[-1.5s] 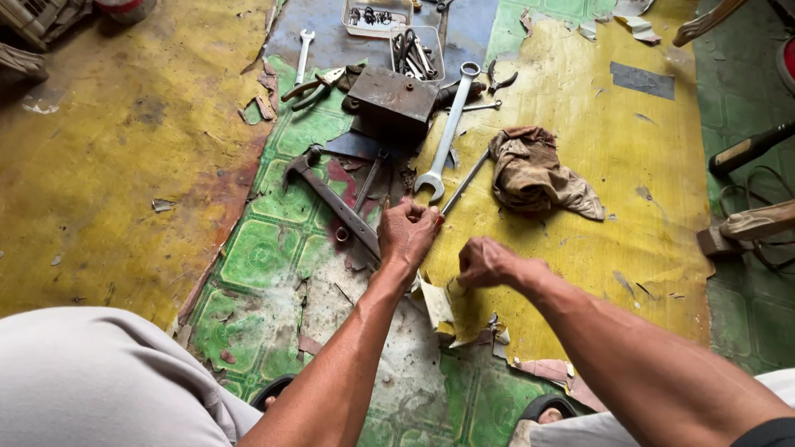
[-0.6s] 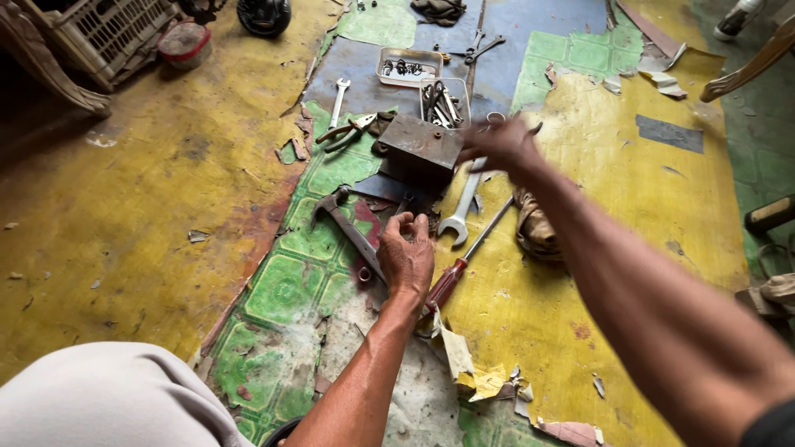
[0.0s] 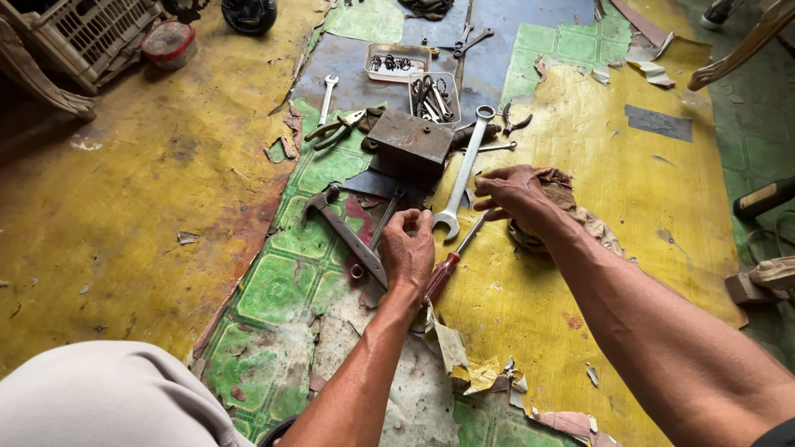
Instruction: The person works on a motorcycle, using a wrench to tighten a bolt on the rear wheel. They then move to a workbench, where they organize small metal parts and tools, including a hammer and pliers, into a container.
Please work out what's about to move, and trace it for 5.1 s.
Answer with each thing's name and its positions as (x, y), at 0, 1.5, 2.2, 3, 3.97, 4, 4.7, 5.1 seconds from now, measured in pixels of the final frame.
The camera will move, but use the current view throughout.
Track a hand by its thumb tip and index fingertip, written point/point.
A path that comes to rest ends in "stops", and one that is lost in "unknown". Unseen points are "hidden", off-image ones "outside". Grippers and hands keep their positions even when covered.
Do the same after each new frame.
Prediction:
left hand: (428, 212)/(422, 217) (423, 133)/(437, 166) outside unknown
right hand: (477, 180)/(480, 180) (454, 157)/(452, 161) outside unknown

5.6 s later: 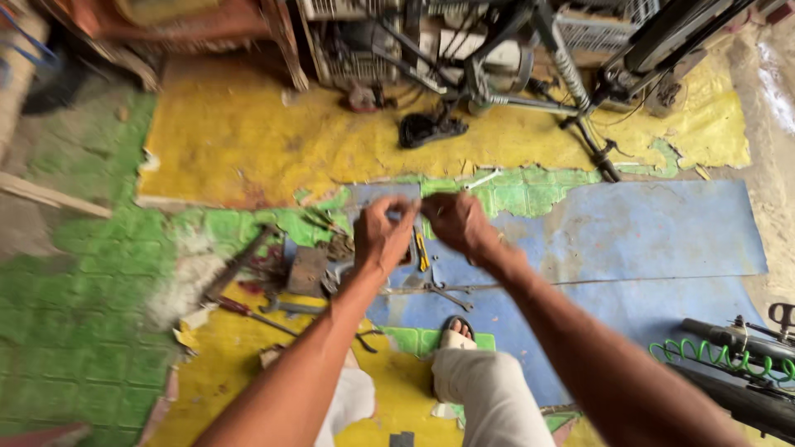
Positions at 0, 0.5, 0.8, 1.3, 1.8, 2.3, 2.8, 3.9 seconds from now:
left hand: (420, 200)/(409, 205) (401, 204)/(393, 205) (386, 210)/(380, 209) (374, 228)/(369, 228) (377, 237)/(374, 237) (380, 242)/(377, 242) (388, 242)/(385, 240) (396, 245)/(391, 241)
right hand: (423, 204)/(426, 209) (417, 210)/(420, 212) (394, 215)/(398, 216) (383, 270)/(387, 272) (395, 246)/(397, 244) (400, 248)/(400, 241) (421, 224)/(425, 229) (458, 201)/(459, 199)

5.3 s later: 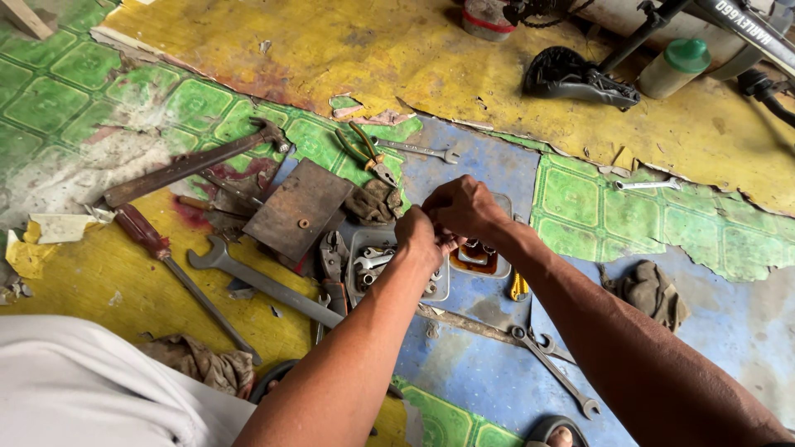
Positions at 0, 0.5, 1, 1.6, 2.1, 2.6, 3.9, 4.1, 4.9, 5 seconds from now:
left hand: (423, 211)/(444, 213) (415, 212)/(430, 216) (434, 222)/(444, 218) (422, 207)/(440, 216) (414, 213)/(426, 209) (417, 206)/(426, 202) (397, 186)/(418, 187) (402, 191)/(417, 196) (423, 185)/(443, 210) (422, 185)/(441, 207)
right hand: (435, 212)/(426, 205) (488, 195)/(486, 201) (543, 281)/(551, 287) (455, 211)/(455, 204) (426, 226)/(423, 211) (425, 209)/(428, 187) (420, 210)/(429, 203) (429, 213)/(431, 205) (437, 183)/(439, 198) (436, 182)/(441, 199)

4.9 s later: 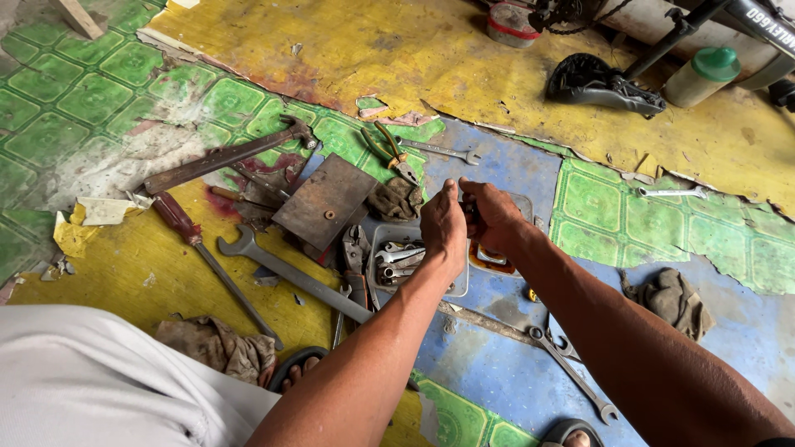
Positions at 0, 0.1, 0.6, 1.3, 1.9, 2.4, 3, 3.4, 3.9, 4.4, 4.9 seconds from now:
small dark cone nut: (467, 204) (466, 204) (463, 206) (493, 207) (516, 209) (511, 206) (486, 193) (468, 185) (444, 173) (445, 174) (468, 173)
left hand: (447, 180)/(465, 206) (446, 180)/(464, 202) (446, 182)/(459, 203) (474, 185)/(478, 214) (504, 188)/(505, 213) (499, 185)/(496, 213) (465, 169)/(471, 187) (438, 159)/(444, 173) (425, 157)/(429, 163) (428, 161)/(432, 168) (435, 164)/(438, 170)
right hand: (460, 180)/(462, 194) (459, 178)/(464, 195) (458, 178)/(454, 194) (495, 181)/(490, 197) (524, 187)/(515, 201) (514, 186)/(506, 195) (475, 174)/(470, 178) (450, 164)/(444, 167) (438, 149)/(432, 156) (446, 151)/(441, 160) (473, 147)/(451, 161)

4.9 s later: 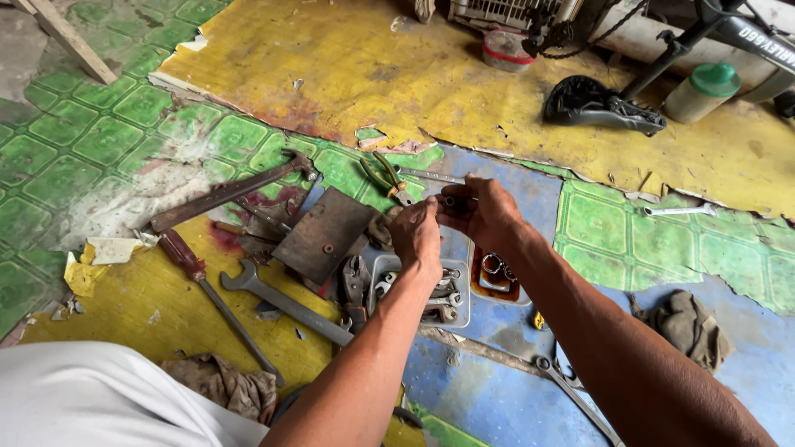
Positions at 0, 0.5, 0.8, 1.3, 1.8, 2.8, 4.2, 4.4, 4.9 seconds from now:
small silver nut: (448, 201) (458, 206) (474, 209) hidden hidden (498, 205) hidden hidden hidden
small dark cone nut: (465, 204) (472, 211) (487, 216) (521, 221) (546, 230) (518, 213) hidden hidden hidden
left hand: (431, 197)/(435, 203) (439, 202)/(441, 205) (452, 197)/(456, 204) (468, 207)/(465, 210) (499, 219)/(497, 223) (473, 213)/(473, 216) (404, 283)/(406, 277) (403, 295)/(420, 269) (399, 279)/(396, 273)
right hand: (468, 178)/(448, 192) (480, 182)/(457, 194) (494, 193)/(473, 201) (516, 201)/(511, 216) (541, 209)/(534, 222) (520, 208)/(494, 198) (466, 268)/(458, 259) (460, 256)/(465, 262) (458, 256)/(463, 262)

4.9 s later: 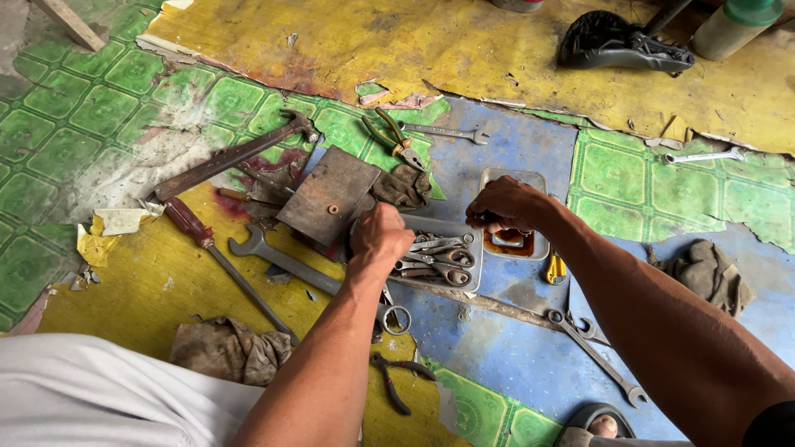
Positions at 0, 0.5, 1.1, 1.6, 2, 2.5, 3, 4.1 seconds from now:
left hand: (405, 237)/(402, 231) (427, 235)/(417, 217) (488, 211)/(487, 216) (491, 150)/(488, 161) (566, 97)/(547, 119) outside unknown
right hand: (466, 210)/(471, 217) (478, 207)/(479, 215) (486, 182)/(483, 189) (491, 146)/(487, 150) (563, 121)/(552, 128) outside unknown

